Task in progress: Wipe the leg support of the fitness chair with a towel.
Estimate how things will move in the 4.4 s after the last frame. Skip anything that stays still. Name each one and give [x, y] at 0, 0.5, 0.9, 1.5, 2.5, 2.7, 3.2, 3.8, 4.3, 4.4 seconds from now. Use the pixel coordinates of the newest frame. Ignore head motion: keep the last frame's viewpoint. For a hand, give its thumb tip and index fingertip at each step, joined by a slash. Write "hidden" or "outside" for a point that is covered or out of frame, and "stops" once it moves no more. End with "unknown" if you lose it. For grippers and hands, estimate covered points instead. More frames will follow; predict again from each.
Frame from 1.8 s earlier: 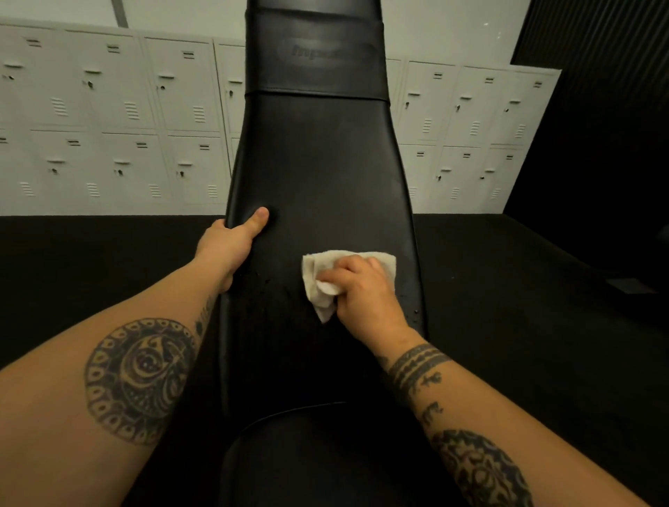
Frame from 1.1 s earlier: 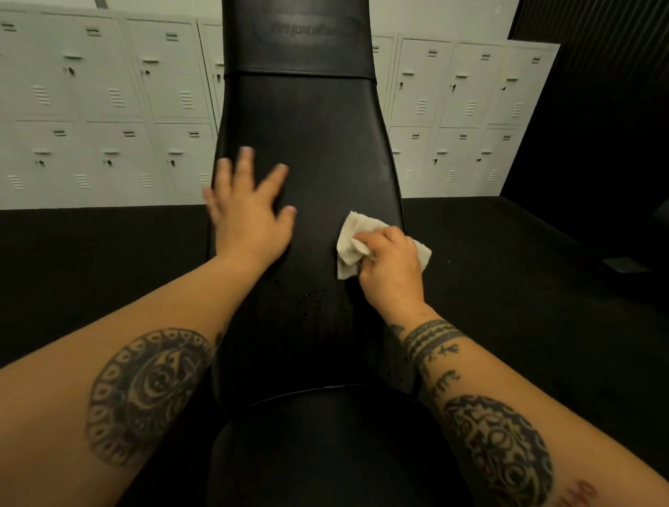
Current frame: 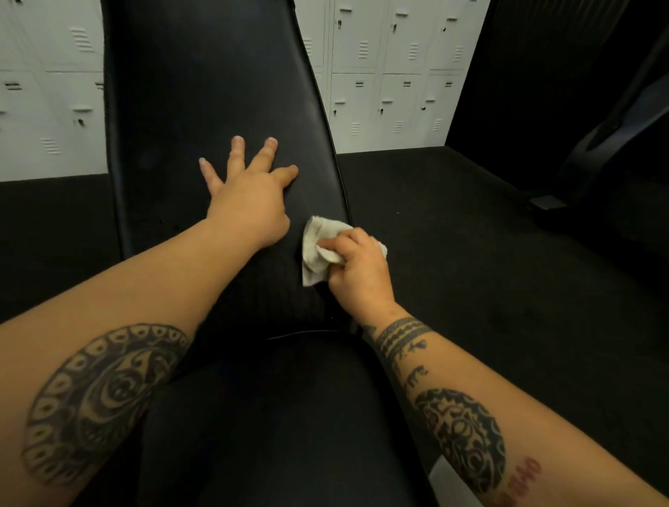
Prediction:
small white towel: [332, 249] [338, 267] [337, 257] [343, 301] [339, 281] [331, 274] [326, 269] [327, 242] [318, 249] [302, 240]
left hand: [278, 205]/[294, 163] [288, 224]/[304, 179] [289, 223]/[303, 179] [314, 255]/[333, 216] [189, 266]/[91, 235] [207, 286]/[109, 254] [204, 286]/[109, 256] stops
right hand: [334, 267]/[320, 250] [342, 284]/[329, 265] [340, 273]/[326, 257] [352, 319]/[334, 297] [343, 296]/[333, 276] [333, 278]/[325, 264] [326, 284]/[309, 266] [329, 253]/[314, 235] [315, 261]/[301, 248] [296, 254]/[283, 238]

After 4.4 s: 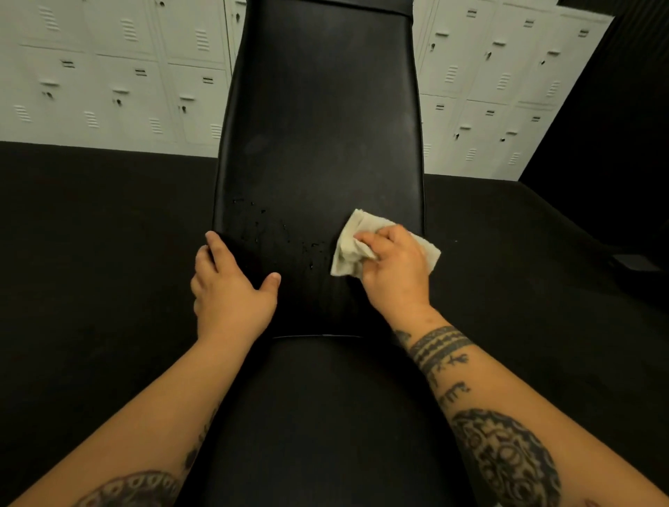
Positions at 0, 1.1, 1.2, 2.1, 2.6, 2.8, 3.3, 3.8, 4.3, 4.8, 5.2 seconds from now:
small white towel: [374, 246] [183, 212] [212, 202] [233, 222] [225, 294] [221, 311] [235, 200] [256, 135] [259, 251] [271, 170] [326, 171]
left hand: [276, 271]/[205, 228] [178, 190]/[202, 209] [221, 183]/[224, 195] [224, 197]/[201, 183] [229, 275]/[202, 256] [238, 309]/[189, 277] [231, 171]/[214, 150] [258, 120]/[237, 94] [260, 275]/[272, 236] [288, 173]/[280, 137] [277, 140]/[299, 134]
right hand: [367, 258]/[355, 241] [388, 150]/[425, 154] [387, 153]/[430, 154] [379, 159]/[433, 151] [379, 159]/[431, 153] [379, 159]/[431, 152] [380, 159]/[431, 153] [381, 159]/[431, 152] [381, 161]/[431, 152] [364, 175]/[396, 147] [330, 165]/[339, 131]

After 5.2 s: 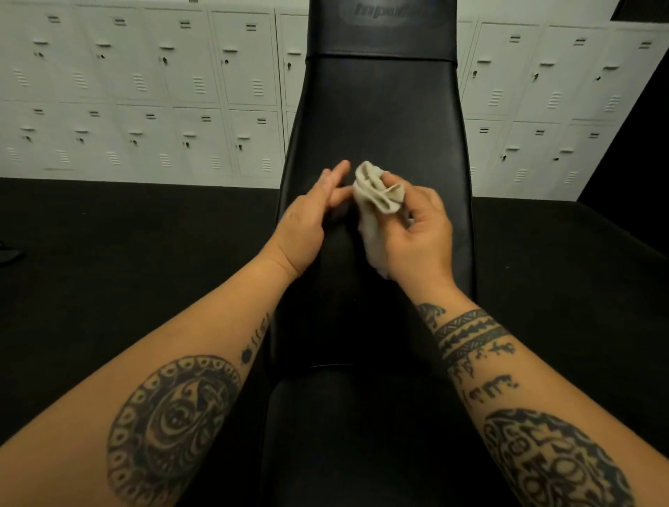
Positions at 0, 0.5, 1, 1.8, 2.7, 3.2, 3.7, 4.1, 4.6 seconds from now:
small white towel: [377, 209] [339, 288] [342, 253] [340, 325] [418, 253] [364, 180] [435, 156] [349, 243] [464, 156]
left hand: [335, 185]/[352, 176] [291, 228]/[283, 229] [291, 229]/[273, 227] [290, 227]/[273, 228] [346, 236]/[340, 196] [317, 199]/[292, 151] [323, 184]/[296, 146] [315, 167]/[298, 139] [385, 226]/[375, 175]
right hand: [382, 203]/[390, 173] [351, 303]/[328, 295] [341, 271]/[329, 260] [333, 349]/[320, 353] [423, 275]/[411, 248] [358, 201]/[345, 172] [421, 173]/[418, 141] [344, 261]/[329, 237] [458, 155]/[470, 136]

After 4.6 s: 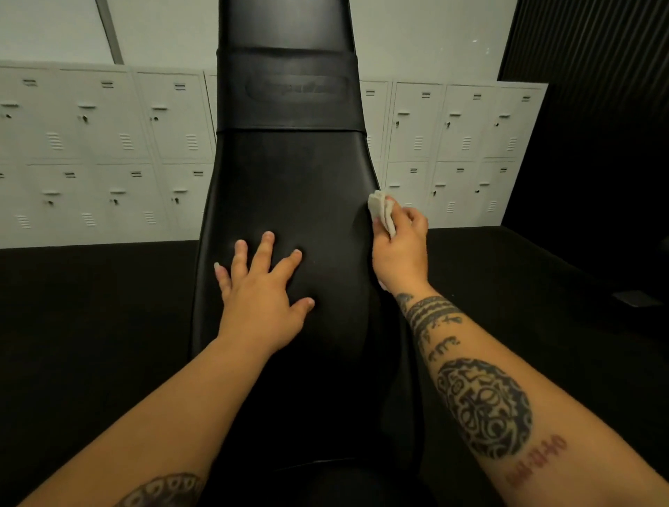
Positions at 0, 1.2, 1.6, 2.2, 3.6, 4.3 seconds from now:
small white towel: [383, 217] [345, 326] [352, 312] [315, 347] [231, 247] [259, 370]
left hand: [313, 296]/[298, 244] [333, 323]/[314, 265] [330, 341]/[326, 276] [277, 285]/[260, 230] [155, 305]/[143, 271] [210, 316]/[227, 301]
right hand: [377, 218]/[386, 198] [362, 305]/[370, 295] [331, 342]/[348, 298] [313, 378]/[301, 323] [194, 274]/[217, 215] [256, 384]/[244, 351]

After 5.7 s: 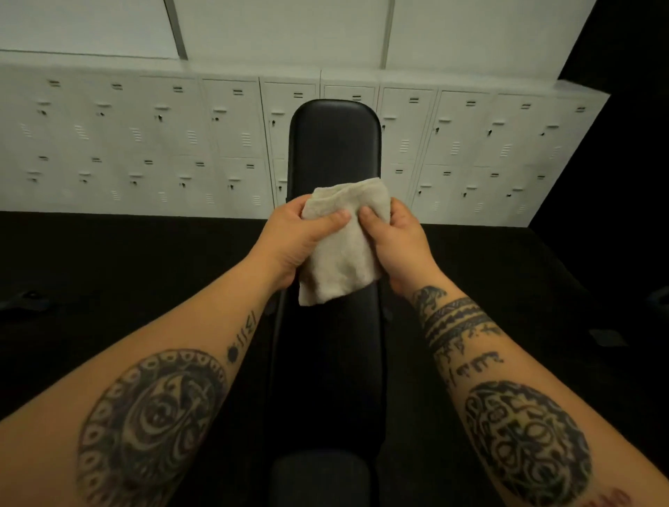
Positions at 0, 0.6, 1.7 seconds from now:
small white towel: [343, 240] [348, 286] [330, 475]
left hand: [348, 213]/[340, 202] [333, 238]/[328, 211] [318, 455]/[312, 451]
right hand: [362, 208]/[362, 205] [358, 276]/[348, 270] [337, 457]/[345, 458]

